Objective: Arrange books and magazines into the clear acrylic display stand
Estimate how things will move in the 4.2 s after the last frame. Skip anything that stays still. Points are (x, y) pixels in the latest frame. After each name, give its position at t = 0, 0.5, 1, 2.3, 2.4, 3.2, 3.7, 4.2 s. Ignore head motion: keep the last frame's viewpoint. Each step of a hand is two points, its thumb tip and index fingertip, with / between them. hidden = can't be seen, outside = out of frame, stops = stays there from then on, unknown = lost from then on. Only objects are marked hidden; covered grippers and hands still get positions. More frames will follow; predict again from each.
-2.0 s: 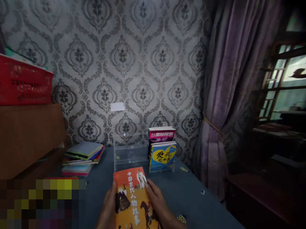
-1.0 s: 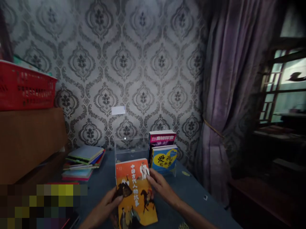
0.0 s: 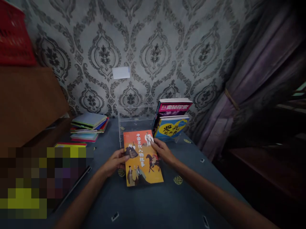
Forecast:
orange illustrated book: (142, 156) (141, 119) (137, 127) (136, 134) stops
red magazine with black back cover: (67, 188) (67, 188) (67, 188) (67, 188) (67, 188) (67, 188) (58, 182) (59, 186)
left hand: (131, 155)/(133, 151) (130, 126)/(132, 119) (129, 131)/(129, 125) (125, 134)/(125, 129) (125, 135)/(125, 128) (88, 165)/(83, 155) (83, 171)/(74, 161) (114, 151)/(114, 140)
right hand: (149, 140)/(147, 142) (156, 116)/(151, 109) (152, 123)/(146, 120) (148, 133)/(146, 128) (149, 134)/(146, 127) (142, 153)/(139, 146) (142, 153)/(138, 148) (150, 135)/(150, 127)

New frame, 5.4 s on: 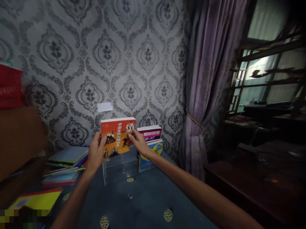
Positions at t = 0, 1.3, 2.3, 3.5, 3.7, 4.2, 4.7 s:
orange illustrated book: (118, 137) (131, 121) (126, 123) (145, 123) (147, 122) stops
left hand: (107, 136)/(108, 136) (122, 119)/(124, 119) (117, 120)/(119, 119) (138, 124)/(139, 122) (140, 124)/(141, 123) (135, 127)/(136, 127) (142, 138)/(139, 132)
right hand: (127, 134)/(129, 136) (138, 119)/(139, 119) (135, 121)/(134, 120) (153, 124)/(151, 124) (155, 125)/(153, 124) (156, 123)/(154, 124) (161, 128)/(156, 130)

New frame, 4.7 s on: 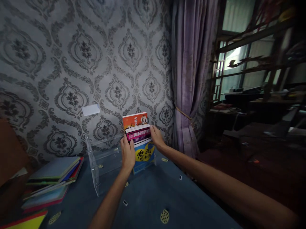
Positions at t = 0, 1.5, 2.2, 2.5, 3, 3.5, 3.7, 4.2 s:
thin white booklet: hidden (130, 129) (104, 122) (107, 122) (120, 117) (126, 116) (128, 116) (133, 116)
left hand: (131, 140)/(128, 133) (125, 133)/(128, 132) (91, 115)/(94, 115) (94, 114)/(96, 116) (109, 114)/(109, 114) (119, 120)/(121, 120) (121, 124)/(123, 124) (122, 129)/(126, 130)
right hand: (150, 126)/(146, 129) (133, 127)/(135, 129) (140, 122)/(141, 124) (143, 116)/(146, 111) (142, 116)/(143, 115) (140, 114)/(137, 117) (139, 116)/(136, 118) (140, 119)/(139, 119)

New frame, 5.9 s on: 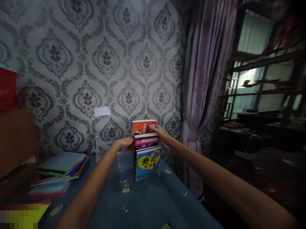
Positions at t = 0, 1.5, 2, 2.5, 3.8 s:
right hand: (148, 126)/(147, 125) (142, 126)/(140, 124) (138, 127)/(142, 122) (124, 161)/(120, 150) outside

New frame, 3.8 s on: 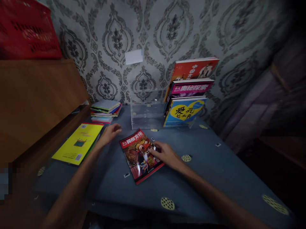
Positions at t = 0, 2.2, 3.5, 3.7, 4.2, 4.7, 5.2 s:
red magazine with black back cover: (142, 155) (143, 157) (143, 157) (143, 157) (147, 161) (155, 147) (155, 162)
left hand: (124, 129)/(122, 128) (137, 141)/(143, 139) (142, 154)/(143, 146) (128, 148)/(123, 139) (140, 148)/(139, 145) (148, 160)/(164, 152) (147, 152)/(151, 145)
right hand: (147, 149)/(149, 151) (143, 135)/(139, 131) (140, 136)/(137, 132) (140, 137)/(137, 133) (143, 135)/(140, 130) (180, 115)/(163, 117) (150, 156)/(146, 141)

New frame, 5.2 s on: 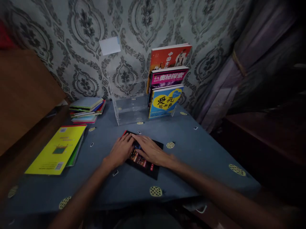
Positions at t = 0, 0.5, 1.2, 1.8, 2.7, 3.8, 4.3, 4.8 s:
red magazine with black back cover: (142, 155) (140, 153) (140, 153) (136, 136) (100, 51) (160, 30) (172, 41) (171, 42)
left hand: (133, 146)/(137, 139) (133, 145)/(133, 139) (135, 166)/(138, 154) (118, 136)/(120, 134) (74, 58)/(85, 65) (140, 40)/(144, 43) unknown
right hand: (136, 149)/(131, 136) (151, 153)/(147, 140) (155, 154)/(150, 143) (141, 141)/(136, 135) (119, 62)/(118, 59) (176, 24)/(173, 28) (195, 28)/(179, 45) (197, 32)/(176, 47)

